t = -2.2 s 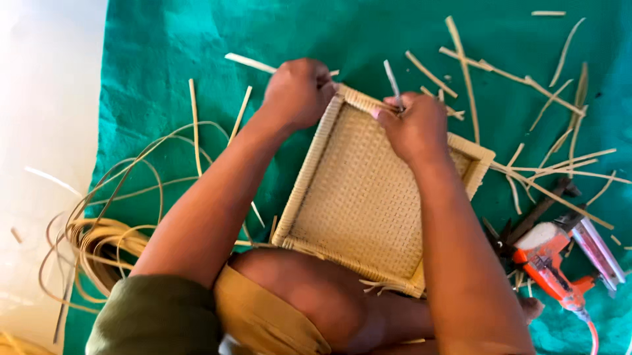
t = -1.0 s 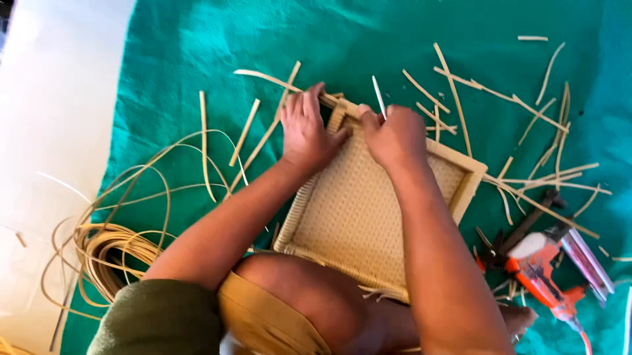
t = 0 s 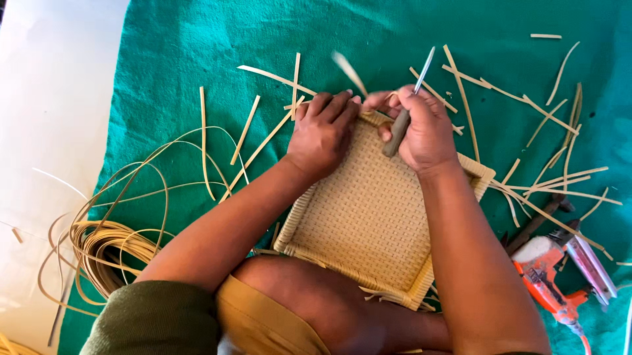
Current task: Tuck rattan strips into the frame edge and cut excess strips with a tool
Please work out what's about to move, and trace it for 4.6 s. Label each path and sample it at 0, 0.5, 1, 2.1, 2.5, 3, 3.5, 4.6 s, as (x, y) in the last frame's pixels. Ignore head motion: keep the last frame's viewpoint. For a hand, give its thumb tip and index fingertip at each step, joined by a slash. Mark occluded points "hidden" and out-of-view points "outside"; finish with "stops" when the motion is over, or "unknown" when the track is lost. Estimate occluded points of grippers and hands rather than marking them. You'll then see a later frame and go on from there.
metal awl with grey-brown handle: (409, 104) (411, 82) (417, 125) (395, 137) (394, 121) (383, 123) hidden (391, 128)
short curved pale rattan strip: (272, 76) (272, 76) (286, 49) (266, 30) stops
left hand: (355, 122)/(359, 104) (350, 128)/(355, 98) (328, 81)/(331, 58) (352, 101)/(346, 104) (350, 101)/(345, 104) stops
right hand: (397, 90)/(391, 108) (396, 79)/(398, 90) (398, 128)/(402, 126) (402, 146)/(387, 134) (399, 129)/(395, 127) (389, 128)/(401, 140) (382, 123)/(395, 133) (384, 124)/(390, 131)

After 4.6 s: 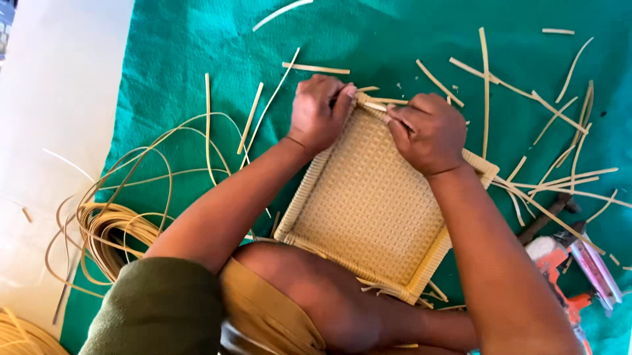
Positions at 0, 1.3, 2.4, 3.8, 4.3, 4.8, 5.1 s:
metal awl with grey-brown handle: (395, 117) (411, 114) (400, 105) (425, 120) (427, 122) (427, 122) (420, 106)
left hand: (355, 89)/(346, 94) (348, 87)/(339, 98) (341, 85)/(335, 90) (344, 77)/(335, 86) (350, 83)/(334, 88) (364, 107)/(347, 54) (352, 119)/(339, 69)
right hand: (388, 113)/(394, 120) (413, 118)/(411, 128) (397, 108)/(391, 105) (412, 138)/(425, 134) (408, 134)/(420, 129) (409, 136)/(422, 131) (398, 113)/(409, 129)

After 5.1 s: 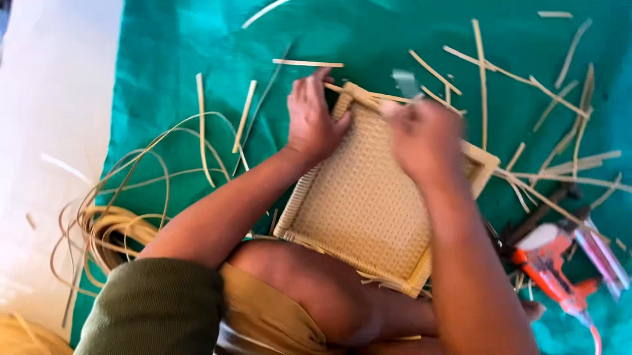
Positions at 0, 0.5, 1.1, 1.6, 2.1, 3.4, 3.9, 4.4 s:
metal awl with grey-brown handle: (413, 101) (428, 127) (396, 99) (373, 149) (399, 64) (375, 78) (394, 69) (397, 107)
left hand: (346, 116)/(330, 67) (348, 118)/(334, 71) (346, 119)/(338, 98) (346, 122)/(334, 107) (347, 121)/(341, 94) (348, 116)/(340, 91) (346, 118)/(339, 88) (347, 120)/(343, 91)
right hand: (391, 109)/(403, 125) (423, 136)/(425, 152) (385, 79)/(372, 106) (359, 147)/(358, 162) (382, 74)/(383, 64) (363, 88)/(379, 93) (363, 77)/(376, 85) (371, 102)/(381, 113)

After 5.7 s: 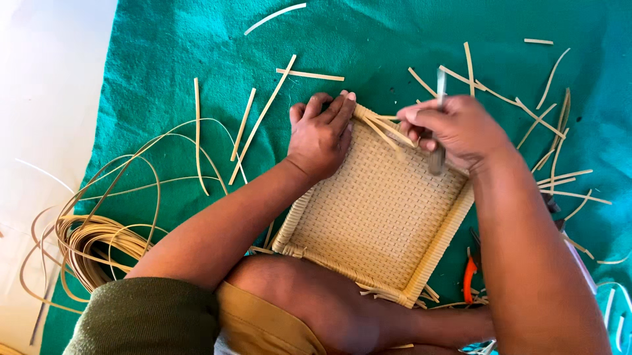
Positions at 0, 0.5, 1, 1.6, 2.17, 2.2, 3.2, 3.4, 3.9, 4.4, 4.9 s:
square woven rattan tray: (379, 204) (378, 202) (377, 202) (379, 203) (379, 201) (378, 200) (375, 201) (376, 205) (378, 203) (370, 193) (495, 203)
metal awl with grey-brown handle: (438, 123) (433, 98) (430, 95) (446, 141) (406, 115) (405, 113) (459, 144) (427, 98) (537, 184) (459, 245) outside
left hand: (350, 126)/(355, 98) (341, 133)/(354, 96) (346, 135)/(364, 97) (355, 139)/(349, 97) (359, 123)/(352, 98) (360, 122)/(352, 97) (358, 124)/(357, 89) (357, 123)/(358, 88) (369, 128)/(350, 78) (356, 106)/(347, 75) (355, 234)/(348, 204)
right hand: (409, 120)/(400, 118) (405, 89)/(385, 95) (402, 81)/(405, 101) (412, 136)/(410, 141) (372, 96)/(367, 115) (372, 91)/(364, 111) (437, 134)/(430, 125) (391, 87)/(382, 91) (500, 161)/(480, 170) (431, 242)/(443, 243) outside

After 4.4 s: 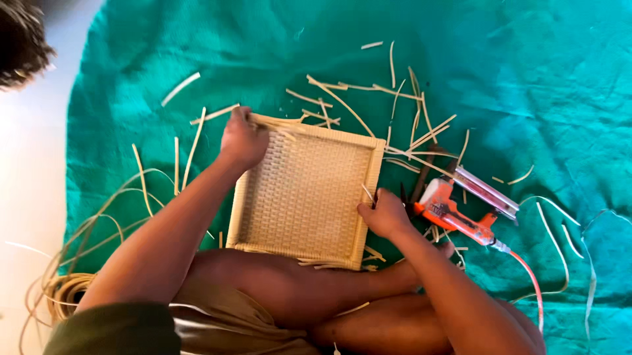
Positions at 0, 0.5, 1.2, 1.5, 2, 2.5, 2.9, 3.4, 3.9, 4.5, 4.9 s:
square woven rattan tray: (306, 192) (344, 146) (366, 177) (369, 188) (355, 190) (309, 152) (289, 130) (298, 133) stops
metal awl with grey-brown handle: (373, 201) (460, 164) (366, 205) (371, 221) (360, 225) (342, 216) (366, 199) (361, 230) stops
orange-handled cutting pliers: (410, 208) (410, 208) (410, 208) (410, 208) (410, 208) (410, 208) (410, 208) (403, 212) (411, 209) (334, 207) (351, 197)
left hand: (263, 129)/(250, 111) (253, 198)/(243, 180) (304, 224)/(290, 189) (301, 232)/(284, 189) (277, 240)/(293, 221) (212, 154)/(219, 148) (245, 183)/(246, 183) (289, 180)/(291, 189) (285, 182)/(293, 186) (293, 198)/(296, 205) (289, 200)/(294, 203)
right hand: (358, 209)/(373, 209) (423, 147)/(443, 111) (363, 176)/(357, 145) (365, 185)/(360, 156) (359, 192)/(357, 144) (325, 219)/(352, 192) (363, 204)/(362, 198) (398, 219)/(418, 186) (395, 203)/(410, 177) (321, 212)/(325, 208) (343, 205)/(342, 203)

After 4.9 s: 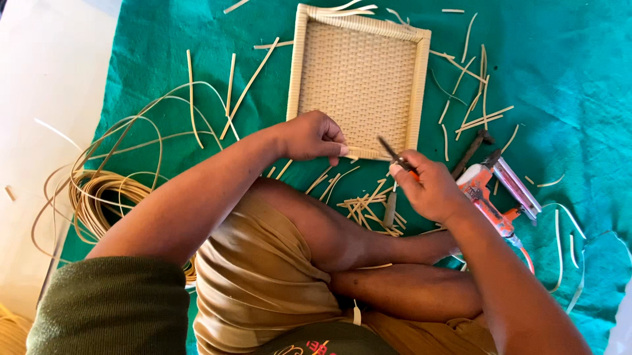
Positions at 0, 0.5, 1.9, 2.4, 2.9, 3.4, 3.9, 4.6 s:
orange-handled cutting pliers: (403, 164) (385, 173) (421, 182) (416, 188) stops
left hand: (344, 152)/(346, 156) (340, 153)/(342, 152) (300, 93)/(296, 82) (257, 152)/(249, 133) (260, 140)/(263, 136) (289, 119)/(294, 113) (310, 148)/(302, 150) (275, 137)/(273, 140)
right hand: (396, 169)/(393, 168) (375, 175)/(374, 171) (398, 184)/(423, 152) (295, 155)/(290, 135) (304, 154)/(305, 140) (311, 151)/(311, 135) (325, 144)/(324, 153) (389, 208)/(395, 201)

